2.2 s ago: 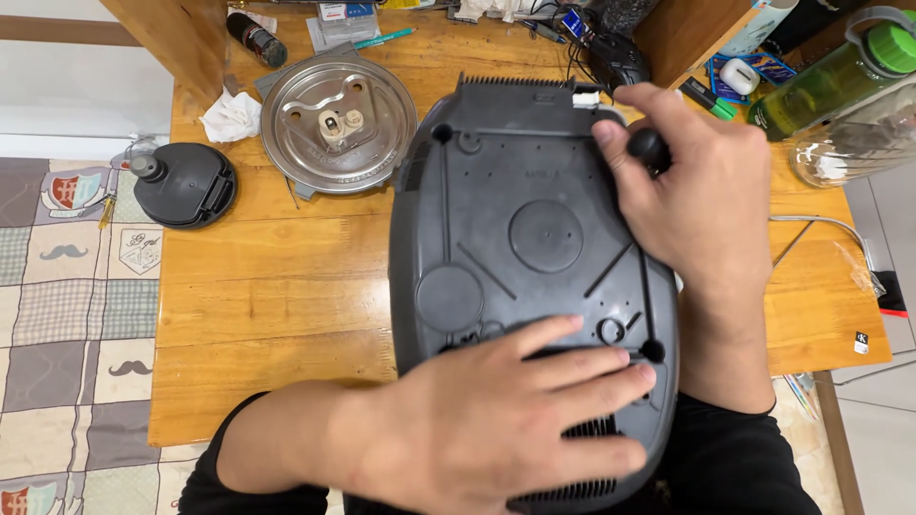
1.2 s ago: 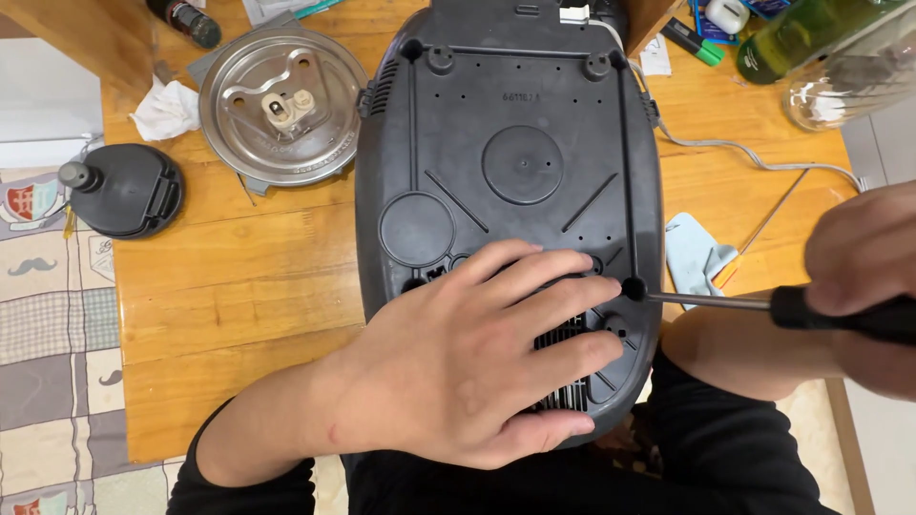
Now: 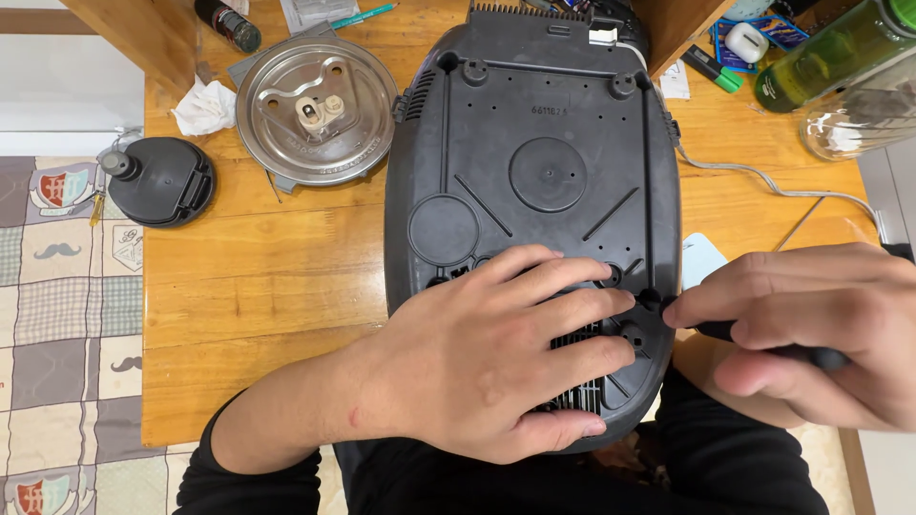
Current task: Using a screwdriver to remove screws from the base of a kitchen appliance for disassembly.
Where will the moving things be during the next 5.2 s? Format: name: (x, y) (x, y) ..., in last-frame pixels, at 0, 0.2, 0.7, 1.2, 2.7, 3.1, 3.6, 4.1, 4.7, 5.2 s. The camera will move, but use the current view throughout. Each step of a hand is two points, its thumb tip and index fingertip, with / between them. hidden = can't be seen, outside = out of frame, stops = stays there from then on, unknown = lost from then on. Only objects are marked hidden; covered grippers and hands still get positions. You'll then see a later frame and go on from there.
black-handled screwdriver: (766, 340) (762, 338) (746, 314) (772, 344) (746, 328) (751, 302) (759, 313) (752, 316) (760, 305) (766, 312)
right hand: (733, 373)/(757, 359) (735, 370)/(754, 346) (747, 352)/(782, 330) (723, 372)/(732, 315) (691, 355)/(725, 327) (700, 342)/(765, 285) (710, 346)/(767, 296) (683, 353)/(748, 297) (693, 353)/(760, 296) (698, 352)/(768, 309)

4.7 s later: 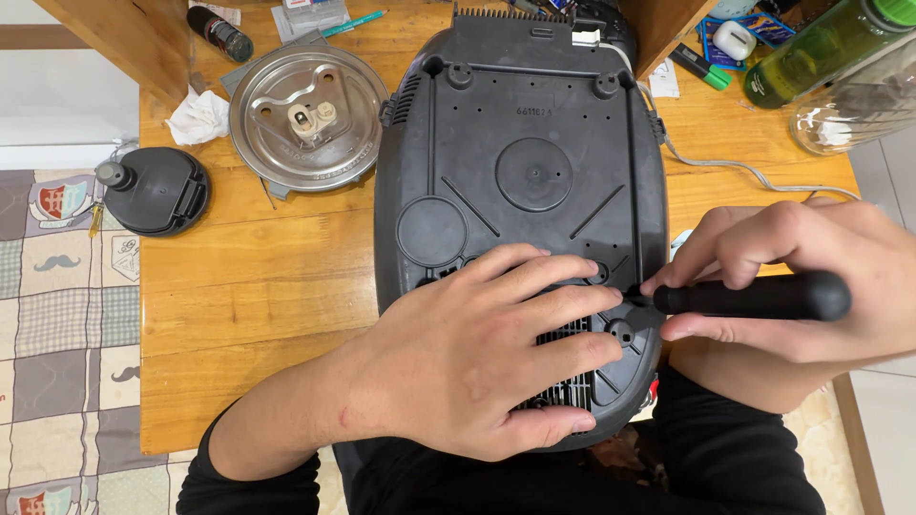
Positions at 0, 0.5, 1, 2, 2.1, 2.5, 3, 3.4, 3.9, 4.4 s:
black-handled screwdriver: (747, 298) (752, 305) (751, 291) (754, 296) (755, 295) (749, 296) (743, 289) (740, 298) (721, 288) (736, 282)
right hand: (683, 347)/(746, 289) (688, 346)/(754, 301) (695, 331)/(742, 292) (704, 327)/(754, 282) (705, 328)/(755, 283) (703, 327)/(753, 277) (689, 344)/(751, 276) (676, 350)/(718, 287) (724, 370)/(723, 256) (813, 294)/(789, 268)

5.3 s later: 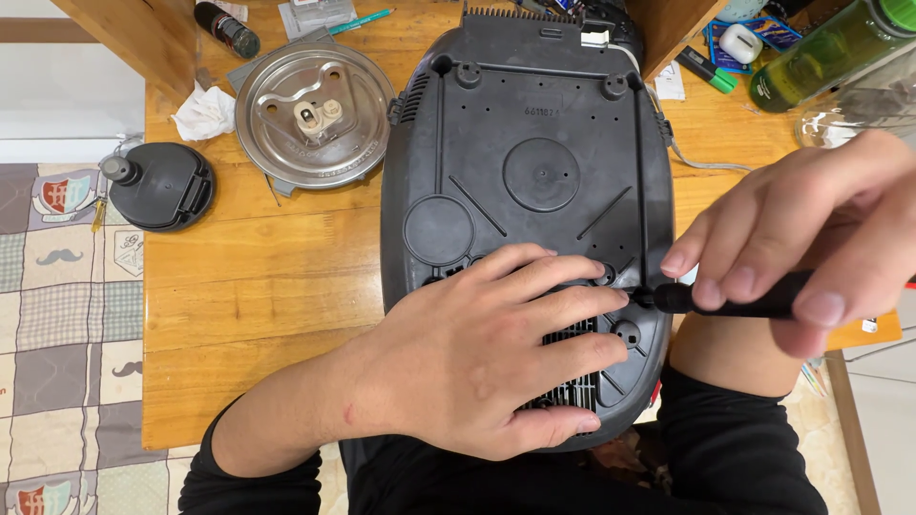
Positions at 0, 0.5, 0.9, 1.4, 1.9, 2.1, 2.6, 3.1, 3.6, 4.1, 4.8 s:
black-handled screwdriver: (751, 300) (771, 303) (762, 314) (779, 311) (780, 308) (776, 313) (786, 315) (780, 308) (761, 310) stops
right hand: (804, 345)/(812, 319) (833, 337)/(824, 326) (816, 363)/(827, 346) (805, 365)/(843, 361) (844, 350)/(857, 363) (861, 320)/(829, 358) (868, 341)/(831, 358) (860, 343)/(832, 363) (821, 341)/(788, 340) (824, 312)/(789, 330) (810, 367)/(780, 334)

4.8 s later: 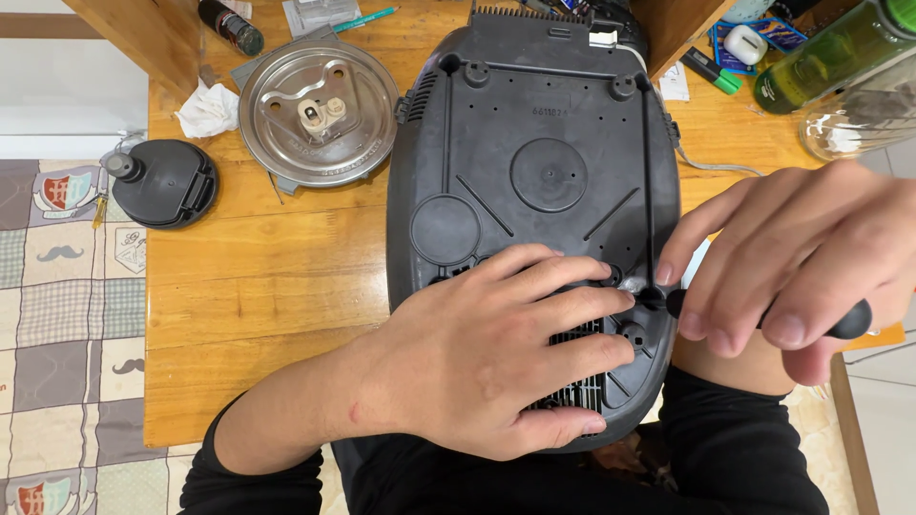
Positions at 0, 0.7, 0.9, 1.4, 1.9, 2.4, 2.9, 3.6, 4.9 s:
black-handled screwdriver: (764, 313) (765, 320) (745, 314) (741, 314) (754, 318) (756, 321) (740, 283) (733, 310) (717, 299)
right hand: (812, 368)/(782, 336) (829, 363)/(782, 337) (826, 372)/(781, 345) (838, 376)/(784, 349) (832, 377)/(770, 347) (843, 381)/(792, 358) (697, 342)/(698, 279) (710, 341)/(764, 327) (695, 327)/(735, 336)

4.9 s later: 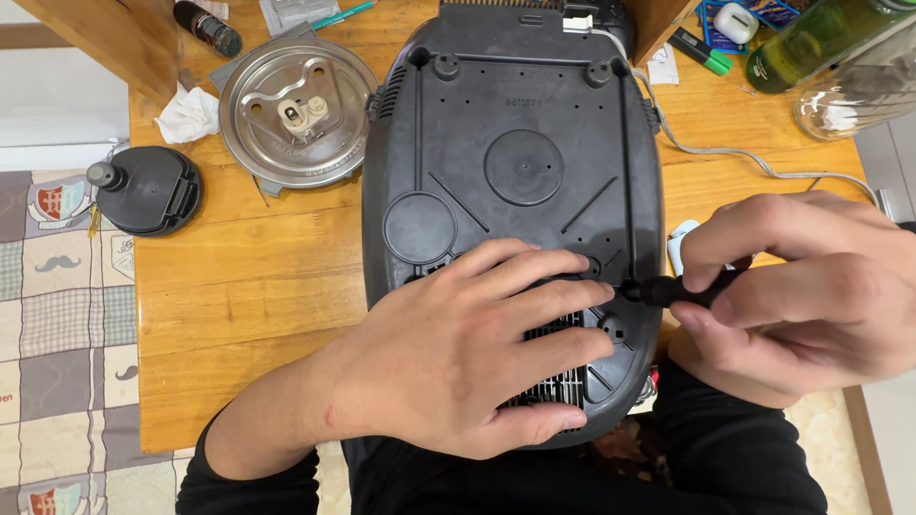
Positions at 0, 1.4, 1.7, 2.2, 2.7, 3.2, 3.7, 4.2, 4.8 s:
black-handled screwdriver: (704, 288) (702, 298) (711, 284) (706, 282) (722, 291) (731, 294) stops
right hand: (682, 318)/(724, 326) (691, 333)/(709, 331) (661, 329)/(701, 313) (653, 298)/(704, 300) (686, 304)/(749, 321) (691, 303)/(757, 321) (688, 311)/(755, 326) (662, 315)/(724, 320) (669, 318)/(727, 327)

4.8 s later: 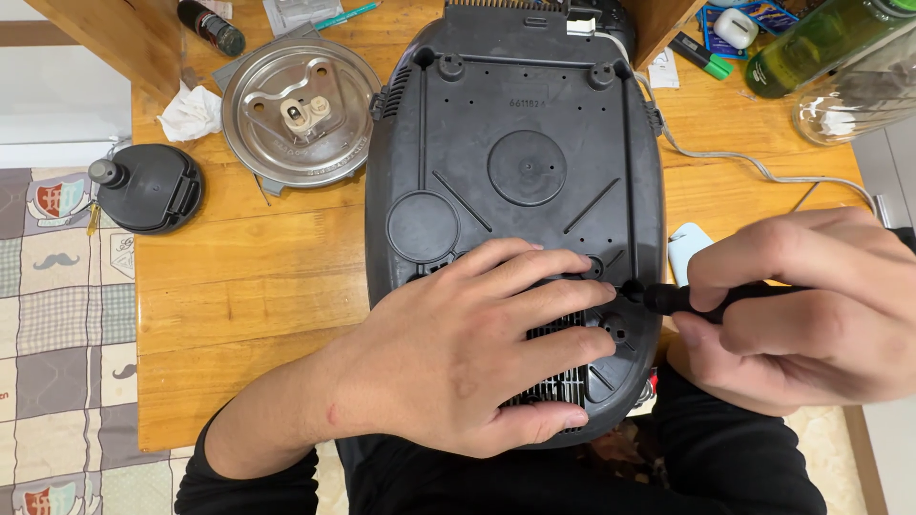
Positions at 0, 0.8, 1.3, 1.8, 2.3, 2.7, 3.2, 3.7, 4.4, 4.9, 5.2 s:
black-handled screwdriver: (733, 296) (728, 296) (729, 300) (727, 298) (719, 293) (722, 293) (723, 291) (726, 285) (719, 281) (702, 281) (699, 283)
right hand: (671, 318)/(729, 327) (660, 323)/(737, 325) (686, 317)/(749, 327) (667, 323)/(755, 339) (675, 314)/(733, 336) (685, 321)/(731, 341) (672, 319)/(725, 328) (665, 315)/(723, 322) (650, 313)/(719, 326) (663, 311)/(710, 330) (666, 314)/(711, 325)

